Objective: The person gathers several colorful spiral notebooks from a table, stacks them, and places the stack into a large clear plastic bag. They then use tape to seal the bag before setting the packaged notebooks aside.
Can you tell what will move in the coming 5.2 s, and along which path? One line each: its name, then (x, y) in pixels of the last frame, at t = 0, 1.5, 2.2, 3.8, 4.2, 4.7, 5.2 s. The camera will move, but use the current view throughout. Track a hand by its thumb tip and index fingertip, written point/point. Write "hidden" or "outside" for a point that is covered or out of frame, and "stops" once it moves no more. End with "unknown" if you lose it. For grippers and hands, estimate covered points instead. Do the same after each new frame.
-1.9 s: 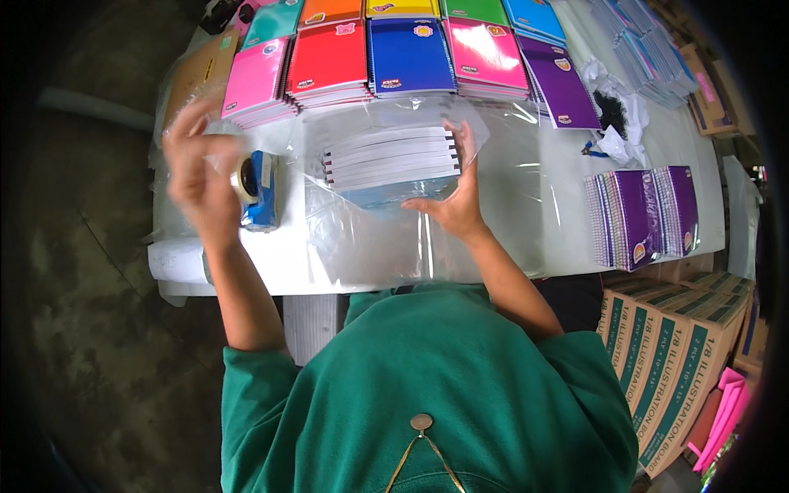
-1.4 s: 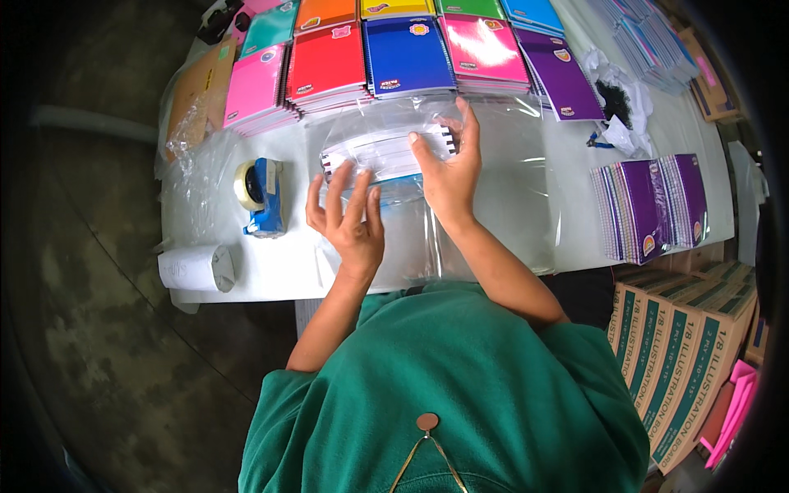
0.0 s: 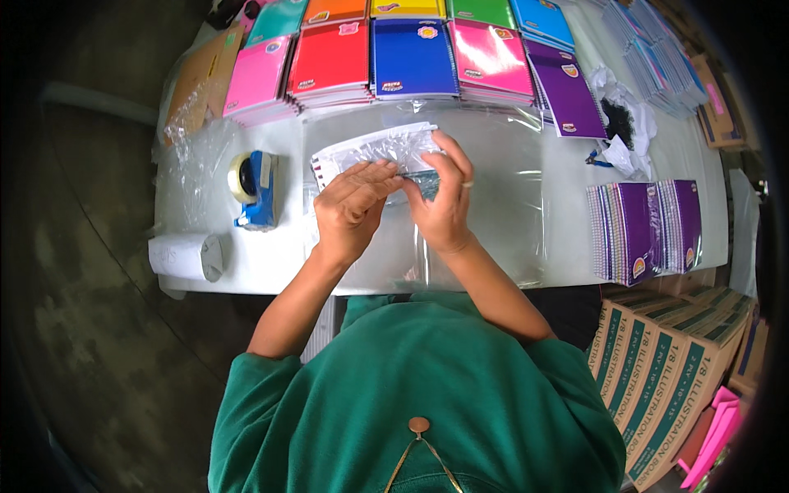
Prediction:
plastic-wrapped notebook bundle with purple cover: (377, 163) (395, 160) (437, 222) (641, 226) stops
purple spiral notebook: (566, 90) (566, 90) (566, 90) (566, 90) (572, 99) (621, 104) (407, 132)
hot pink spiral notebook: (492, 57) (492, 57) (492, 57) (492, 57) (492, 57) (485, 56) (401, 189)
left hand: (387, 185)/(394, 179) (393, 189)/(398, 220) (402, 203)/(409, 207) (376, 233)/(359, 209) (443, 166)/(442, 139) (520, 54)/(507, 49) (360, 175)/(385, 162)
right hand: (414, 168)/(420, 155) (407, 183)/(405, 181) (461, 284)/(456, 282) (609, 185)/(640, 185) (594, 102)/(607, 102) (643, 141)/(647, 132) (472, 183)/(453, 180)

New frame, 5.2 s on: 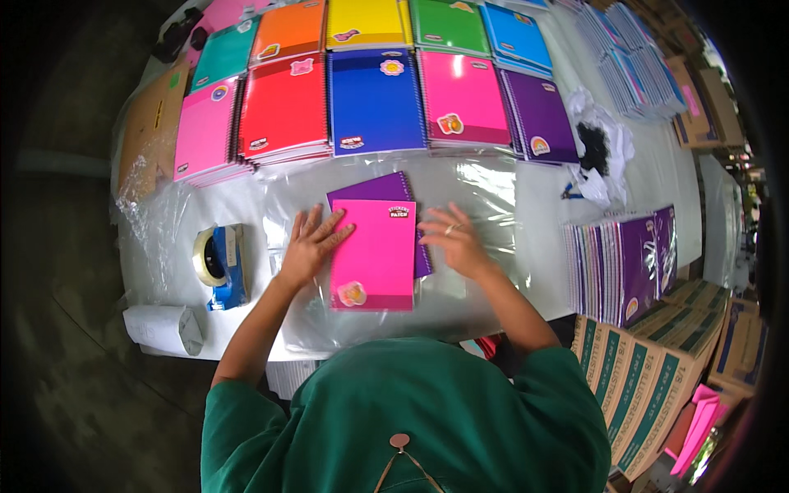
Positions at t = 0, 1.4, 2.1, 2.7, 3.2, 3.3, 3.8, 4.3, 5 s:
hot pink spiral notebook: (372, 254) (413, 227) hidden hidden hidden hidden hidden hidden hidden
light pink spiral notebook: (206, 128) (261, 130) (331, 257) (331, 257) (331, 257) (331, 257) (331, 257) (331, 257) hidden
dark blue spiral notebook: (376, 101) (548, 165) (382, 249) (382, 249) (382, 249) (382, 249) hidden hidden hidden
teal spiral notebook: (226, 53) hidden (221, 50) (240, 40) (360, 184) (345, 233) stops
yellow spiral notebook: (366, 22) hidden (359, 16) (374, 15) (379, 9) (392, 74) (438, 265) stops
orange spiral notebook: (288, 32) (288, 32) (288, 32) (288, 32) (288, 32) (288, 32) (288, 32) (353, 176) (405, 302)
green spiral notebook: (450, 26) (450, 26) (450, 26) (450, 26) (450, 26) (450, 26) (450, 26) (441, 13) (378, 233)
left hand: (327, 239)/(353, 223) (249, 177)/(228, 166) (244, 49)/(230, 45) (218, 34)/(212, 25) (331, 248)/(345, 241) (310, 241)/(325, 232) (285, 49)/(241, 47) (325, 217)/(324, 221) (402, 276)/(396, 238)
right hand: (444, 237)/(425, 237) (582, 134)/(563, 111) (386, 23)/(400, 14) (331, 37)/(362, 25) (434, 3)/outside (429, 60)/(422, 55) (415, 102)/(403, 90) (451, 31)/(444, 14) (502, 65)/(498, 50)

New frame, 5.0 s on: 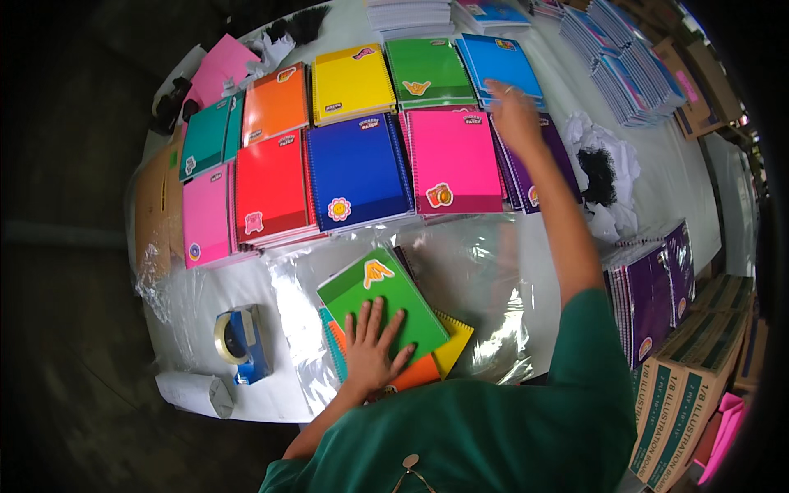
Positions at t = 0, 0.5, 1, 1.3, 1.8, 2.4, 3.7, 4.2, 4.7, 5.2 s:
purple spiral notebook: (369, 267) (369, 267) (369, 267) (370, 263) (395, 320) (379, 316) (379, 316) (376, 323) (406, 390) (393, 305)
red spiral notebook: (336, 297) (336, 297) (358, 285) (369, 279) hidden hidden hidden hidden hidden hidden
yellow spiral notebook: (454, 340) (454, 340) (446, 323) (450, 367) hidden hidden hidden hidden hidden hidden
orange spiral notebook: (413, 372) (342, 341) hidden hidden hidden hidden hidden hidden hidden hidden
green spiral notebook: (382, 311) (401, 345) (421, 384) (416, 396) hidden hidden hidden hidden hidden hidden
light blue spiral notebook: (499, 67) (499, 63) (385, 331) (385, 346) (391, 424) (391, 401) (419, 438) (419, 437) (413, 427) (404, 375)
left hand: (410, 347)/(400, 313) (398, 364)/(391, 346) (360, 341)/(316, 320) (367, 339)/(331, 317) (353, 446)/(309, 358) (385, 410)/(340, 354) (399, 422)/(366, 402) (398, 417)/(364, 401) (396, 430)/(357, 374) (398, 388)/(383, 360)
right hand: (485, 110)/(479, 94) (524, 82)/(527, 74) (440, 333)/(463, 295) (418, 329)/(431, 304) (426, 422)/(450, 355) (425, 413)/(442, 341) (461, 343)/(450, 321) (427, 337)/(421, 329) (432, 451)/(449, 381) (427, 385)/(436, 344)

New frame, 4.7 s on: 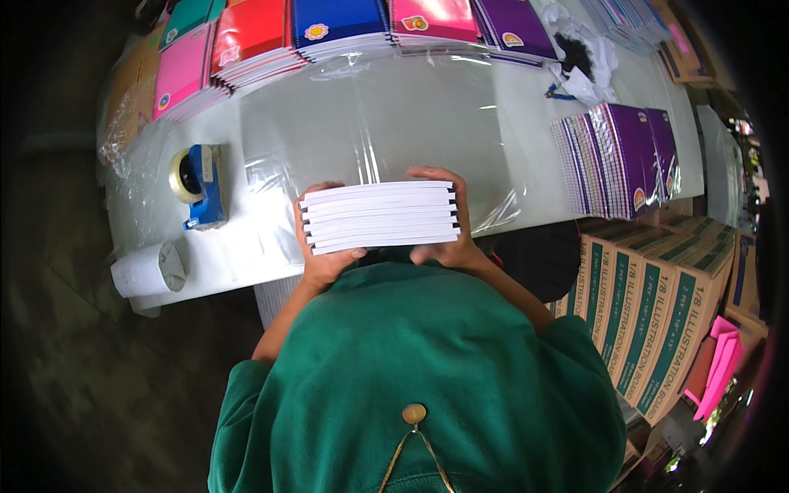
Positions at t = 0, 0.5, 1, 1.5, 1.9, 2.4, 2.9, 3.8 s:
purple spiral notebook: (377, 187) (364, 126) hidden hidden hidden hidden hidden hidden
light blue spiral notebook: (385, 246) (374, 214) (360, 136) (361, 139) (360, 140) (360, 140) (360, 140) (361, 147)
clear plastic wrapping sheet: (376, 148) (376, 148) (376, 148) (376, 148) (377, 151) (377, 151) (383, 149) (357, 150)
left hand: (364, 253)/(320, 188) (367, 231)/(350, 202) (342, 161)/(315, 170) (324, 134)/(312, 111) (279, 163)/(269, 155) (282, 155)/(272, 148) (275, 155)/(269, 145) (363, 156)/(356, 159)
right hand: (411, 274)/(429, 173) (400, 219)/(411, 172) (389, 148)/(417, 157) (402, 129)/(408, 110) (470, 147)/(478, 132) (466, 140)/(489, 125) (488, 135)/(485, 138) (376, 146)/(384, 159)

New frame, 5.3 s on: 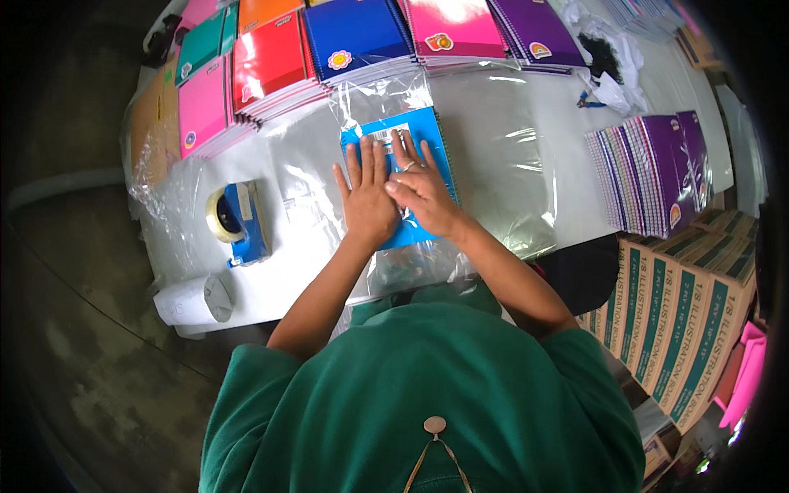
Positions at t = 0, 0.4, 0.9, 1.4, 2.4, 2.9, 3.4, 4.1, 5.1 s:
light blue spiral notebook: (398, 176) (407, 173) (410, 173) (416, 170) (408, 165) (404, 177) (399, 175) (398, 178) (403, 172)
clear plastic wrapping sheet: (401, 182) (404, 184) (402, 186) (401, 187) (408, 179) (396, 164) (394, 162) (403, 162) (389, 163)
left hand: (393, 182)/(376, 146) (412, 196)/(372, 160) (225, 253)/(219, 255) (248, 283)/(255, 283) (372, 168)/(355, 151) (352, 180)/(333, 151) (407, 190)/(367, 135) (386, 153)/(396, 142) (234, 284)/(244, 279)
right hand: (389, 187)/(386, 187) (390, 193)/(398, 199) (402, 208)/(396, 204) (404, 206)/(380, 149) (430, 153)/(451, 123) (425, 130)/(449, 95) (403, 187)/(393, 148) (413, 171)/(411, 155) (418, 164)/(421, 178)

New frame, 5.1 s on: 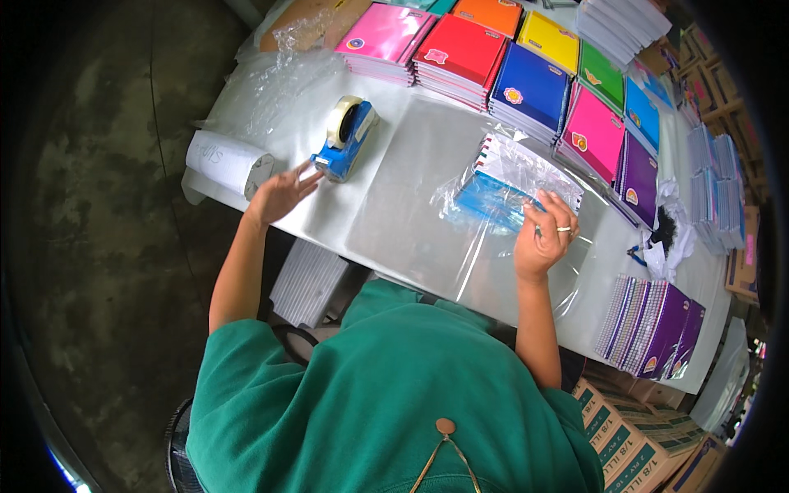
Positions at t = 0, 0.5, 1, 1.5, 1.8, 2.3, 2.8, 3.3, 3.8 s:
light blue spiral notebook: (496, 202) (506, 205) (500, 199) (492, 192) (494, 195) (481, 207) (483, 196) (493, 203) (462, 185)
clear plastic wrapping sheet: (515, 185) (522, 187) (522, 186) (520, 183) (519, 186) (490, 182) (495, 168) stops
left hand: (292, 175)/(303, 178) (506, 193)/(493, 211) (499, 211)/(490, 222) (456, 225)/(442, 236) (488, 262)/(484, 268) (474, 170)/(468, 131) (409, 121)/(419, 81) (497, 195)/(498, 164) (501, 116)/(516, 88)
right hand: (526, 203)/(525, 212) (519, 206)/(520, 210) (518, 211)/(517, 180) (499, 201)/(518, 167) (489, 182)/(519, 130) (514, 195)/(531, 164) (523, 205)/(580, 160) (528, 170)/(553, 156) (487, 194)/(490, 166)

